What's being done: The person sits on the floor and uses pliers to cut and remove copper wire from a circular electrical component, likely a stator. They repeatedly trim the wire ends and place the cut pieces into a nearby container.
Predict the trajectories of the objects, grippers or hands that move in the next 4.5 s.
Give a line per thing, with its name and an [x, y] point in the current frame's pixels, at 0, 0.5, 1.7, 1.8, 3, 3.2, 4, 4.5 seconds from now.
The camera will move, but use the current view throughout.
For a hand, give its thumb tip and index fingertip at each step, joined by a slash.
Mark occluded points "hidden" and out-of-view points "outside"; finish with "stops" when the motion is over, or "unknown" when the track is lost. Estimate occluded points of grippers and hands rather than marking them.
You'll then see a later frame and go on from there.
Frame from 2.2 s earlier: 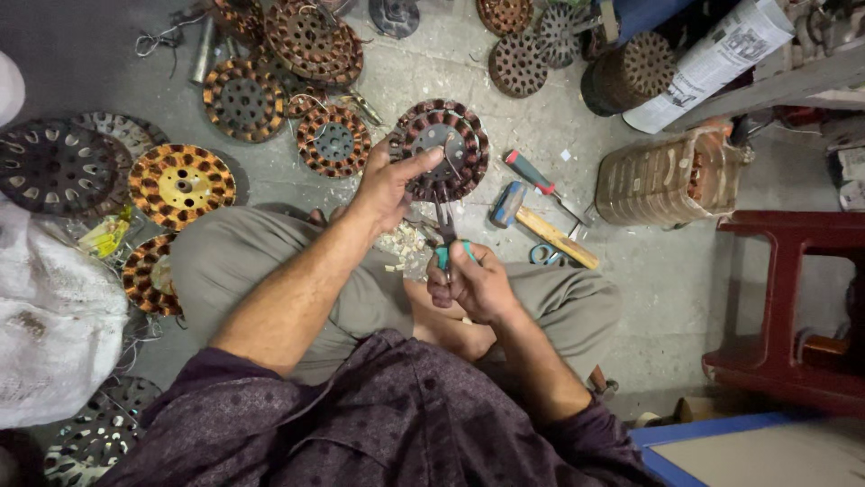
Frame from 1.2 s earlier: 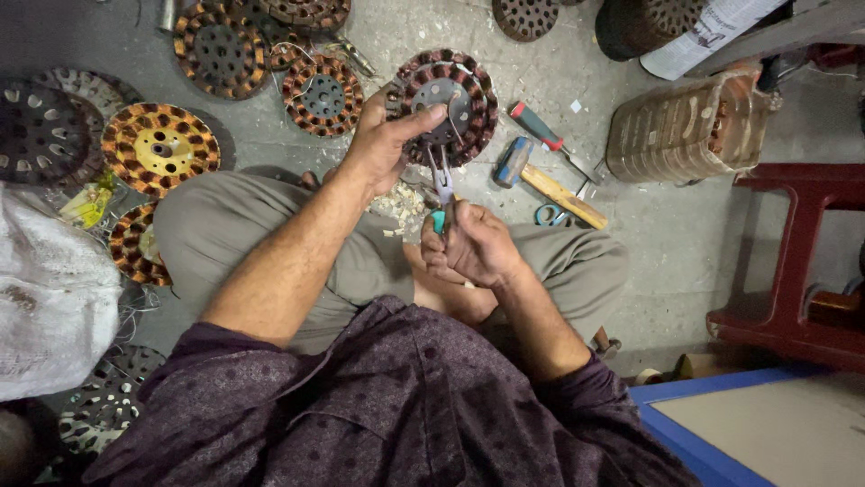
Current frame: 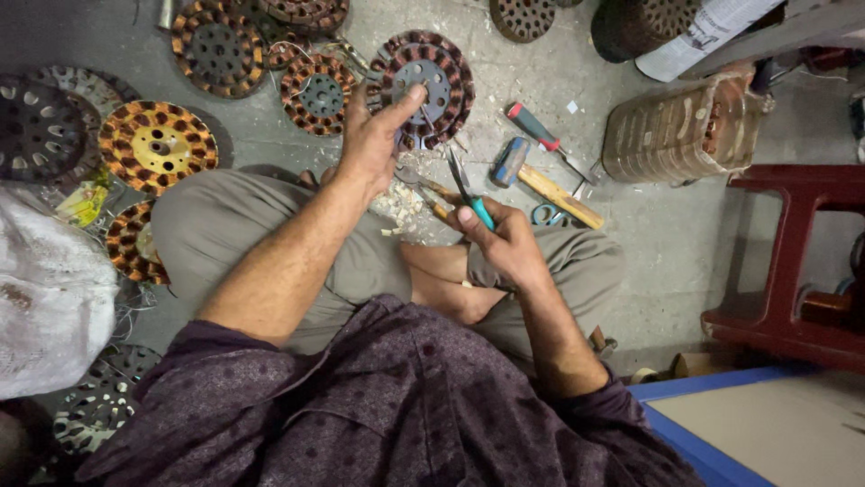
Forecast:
round stator with dark copper windings: [420, 88] [433, 100] [438, 111] [438, 112] [425, 100] [425, 102] [439, 127] [446, 135]
teal-handled needle-nose pliers: [468, 198] [470, 190] [450, 210] [451, 211] [462, 206] [464, 207] [461, 217] [459, 225]
left hand: [416, 95]/[402, 71] [431, 105]/[424, 80] [427, 116]/[421, 93] [431, 118]/[421, 94] [416, 98]/[405, 77] [416, 103]/[380, 86] [432, 128]/[428, 105] [444, 137]/[445, 111]
right hand: [460, 211]/[450, 199] [463, 202]/[470, 219] [472, 218]/[443, 239] [472, 214]/[444, 241] [454, 223]/[443, 221] [459, 223]/[447, 218] [467, 222]/[463, 251] [481, 223]/[472, 264]

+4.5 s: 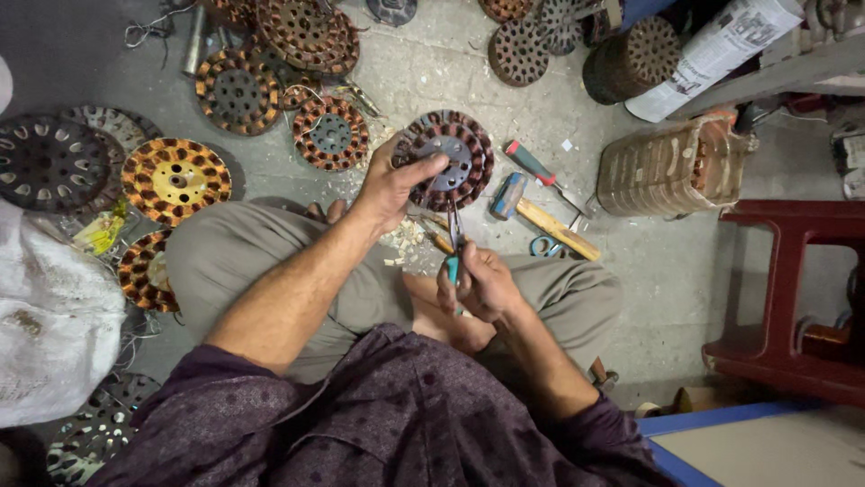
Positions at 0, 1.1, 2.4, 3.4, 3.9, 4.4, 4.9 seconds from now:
round stator with dark copper windings: [443, 160] [429, 138] [422, 128] [431, 146] [436, 150] [438, 146] [429, 139]
teal-handled needle-nose pliers: [456, 248] [442, 238] [421, 234] [453, 236] [452, 241] [463, 243] [442, 241]
left hand: [441, 162]/[442, 137] [418, 138]/[413, 118] [413, 131]/[405, 118] [427, 150]/[422, 125] [433, 157]/[430, 130] [429, 150]/[400, 134] [420, 139]/[415, 122]
right hand: [478, 246]/[469, 287] [462, 244]/[437, 266] [419, 252]/[404, 262] [469, 237]/[460, 269] [473, 240]/[466, 277] [484, 253]/[473, 279] [464, 249]/[434, 266]

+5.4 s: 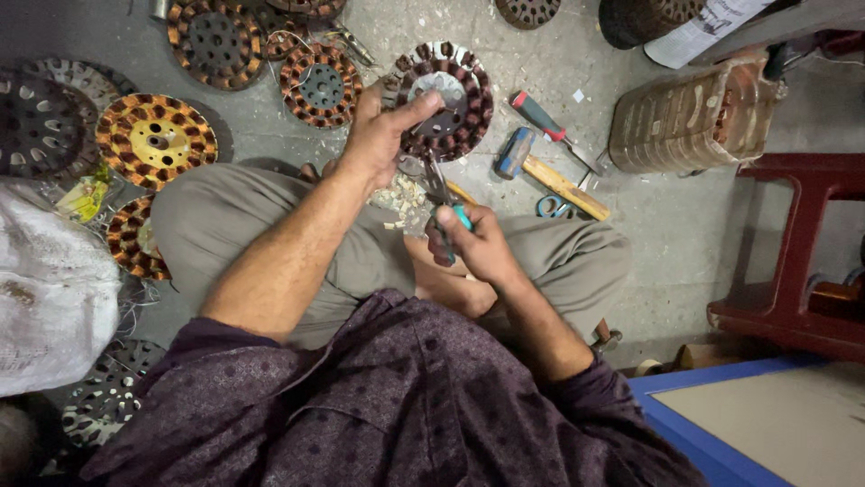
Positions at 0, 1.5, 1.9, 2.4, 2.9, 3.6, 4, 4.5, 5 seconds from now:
round stator with dark copper windings: [438, 100] [414, 79] [424, 87] [432, 98] [440, 99] [438, 93] [433, 99] [440, 78] [412, 81]
teal-handled needle-nose pliers: [445, 200] [446, 203] [462, 190] [460, 198] [462, 206] [449, 198] [440, 201] [429, 185] [455, 201]
left hand: [432, 100]/[412, 86] [410, 78]/[399, 60] [416, 86]/[406, 66] [426, 98]/[407, 67] [429, 101]/[425, 78] [425, 95]/[427, 79] [428, 100]/[429, 80] [425, 94]/[420, 68] [414, 87]/[397, 55]
right hand: [443, 211]/[438, 239] [437, 219]/[426, 221] [458, 203]/[446, 200] [471, 201]/[463, 234] [484, 214]/[473, 242] [473, 204]/[439, 233] [439, 211]/[434, 236] [434, 191]/[421, 220] [453, 218]/[440, 220]

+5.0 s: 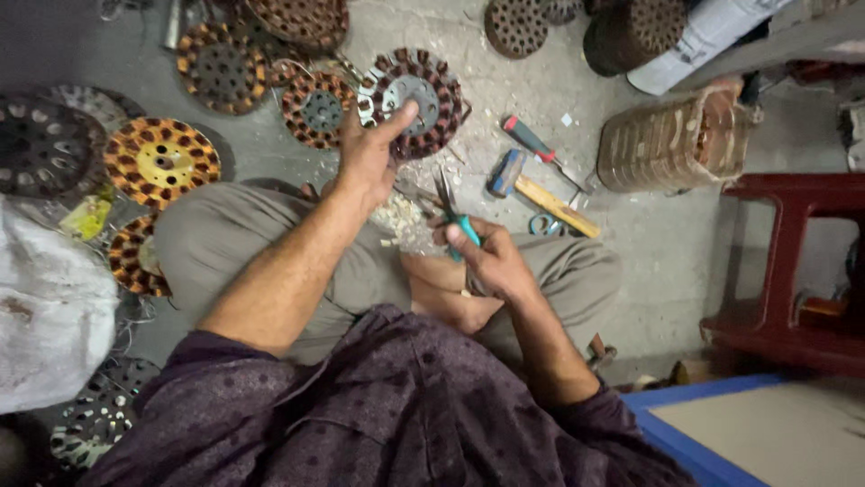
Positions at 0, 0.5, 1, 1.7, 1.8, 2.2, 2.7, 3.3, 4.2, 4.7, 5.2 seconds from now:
round stator with dark copper windings: [411, 103] [424, 108] [433, 119] [430, 112] [429, 113] [436, 119] [430, 111] [418, 103] [426, 114] [437, 119] [439, 129]
teal-handled needle-nose pliers: [451, 216] [463, 204] [457, 216] [444, 220] [444, 215] [444, 212] [435, 206] [452, 211] [462, 208] [467, 207] [460, 213]
left hand: [413, 108]/[397, 78] [426, 119]/[411, 88] [427, 130]/[416, 99] [426, 118]/[420, 91] [425, 119]/[419, 89] [428, 125]/[410, 107] [428, 118]/[422, 96] [417, 107]/[395, 78] [429, 124]/[409, 103] [435, 125]/[418, 97] [439, 134]/[430, 107]
right hand: [450, 233]/[438, 235] [459, 212]/[446, 219] [469, 223]/[457, 250] [465, 238]/[435, 253] [467, 226]/[436, 244] [469, 218]/[446, 248] [429, 215]/[425, 240] [445, 230]/[440, 226] [458, 220]/[458, 235] [462, 219]/[458, 235] [467, 221]/[461, 250]

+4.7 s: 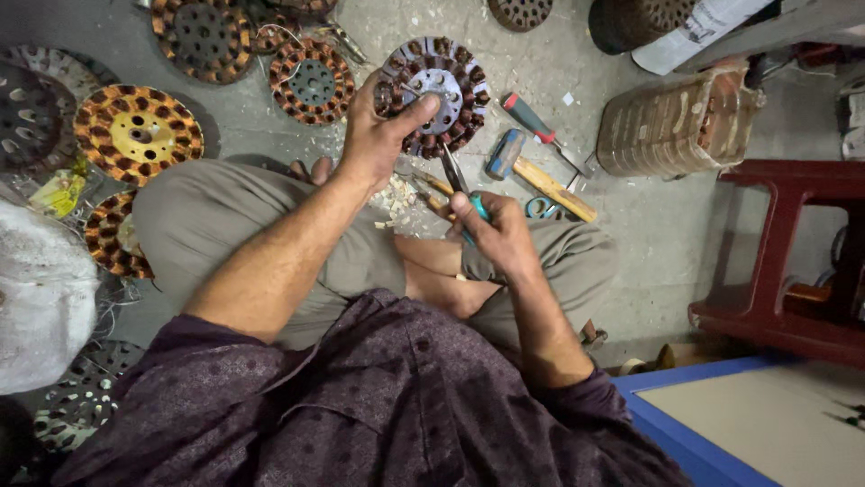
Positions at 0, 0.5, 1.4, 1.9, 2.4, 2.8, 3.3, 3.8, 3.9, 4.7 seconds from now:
round stator with dark copper windings: [432, 97] [435, 108] [428, 92] [436, 96] [432, 95] [416, 85] [417, 85] [436, 100] [432, 93] [429, 90]
teal-handled needle-nose pliers: [462, 191] [455, 197] [449, 213] [440, 199] [438, 197] [418, 204] [460, 190] [456, 207] [451, 200] [442, 196]
left hand: [430, 104]/[412, 73] [434, 113]/[425, 83] [426, 94]/[415, 62] [427, 101]/[420, 84] [418, 98]/[391, 77] [412, 89]/[407, 73] [418, 95]/[402, 67] [427, 111]/[420, 85] [426, 106]/[422, 82] [421, 96]/[422, 83]
right hand: [457, 203]/[452, 220] [461, 205]/[455, 235] [461, 232]/[439, 240] [463, 207]/[438, 237] [445, 209]/[438, 233] [422, 225]/[404, 232] [456, 203]/[444, 209] [481, 208]/[468, 241] [461, 208]/[433, 236] [468, 206]/[433, 229]

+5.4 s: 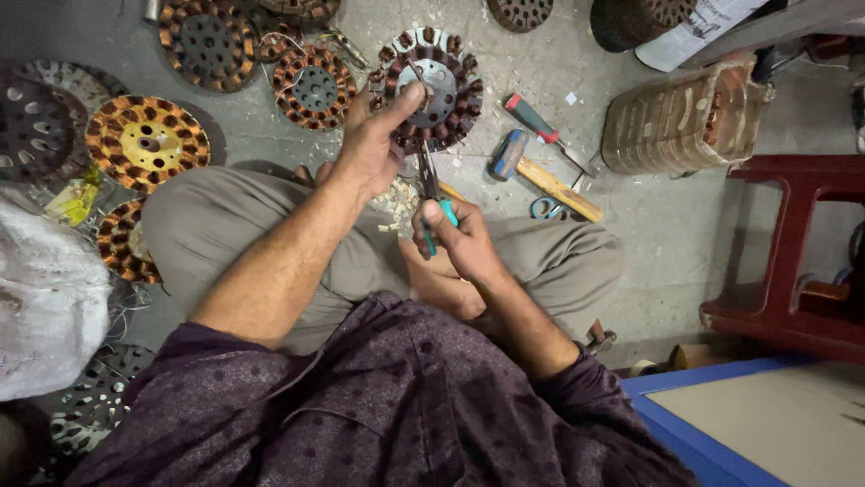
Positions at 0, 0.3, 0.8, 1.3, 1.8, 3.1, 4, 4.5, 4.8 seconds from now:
round stator with dark copper windings: [426, 89] [417, 87] [430, 98] [430, 97] [429, 86] [418, 118] [418, 108] [417, 98] [418, 98]
teal-handled needle-nose pliers: [432, 196] [441, 206] [453, 200] [450, 203] [503, 152] [499, 180] [488, 192] [478, 195] [473, 196]
left hand: [413, 96]/[411, 74] [410, 90]/[402, 70] [419, 103]/[412, 84] [429, 102]/[408, 59] [396, 57]/[422, 58] [346, 61]/[355, 63] [341, 53]/[389, 78] [341, 56]/[348, 50] [342, 57]/[349, 50]
right hand: [427, 206]/[422, 234] [452, 226]/[424, 239] [479, 202]/[453, 238] [438, 214]/[452, 232] [503, 176]/[508, 158] [489, 198]/[491, 196] [478, 210]/[478, 196] [467, 212]/[465, 200] [464, 212]/[462, 200]

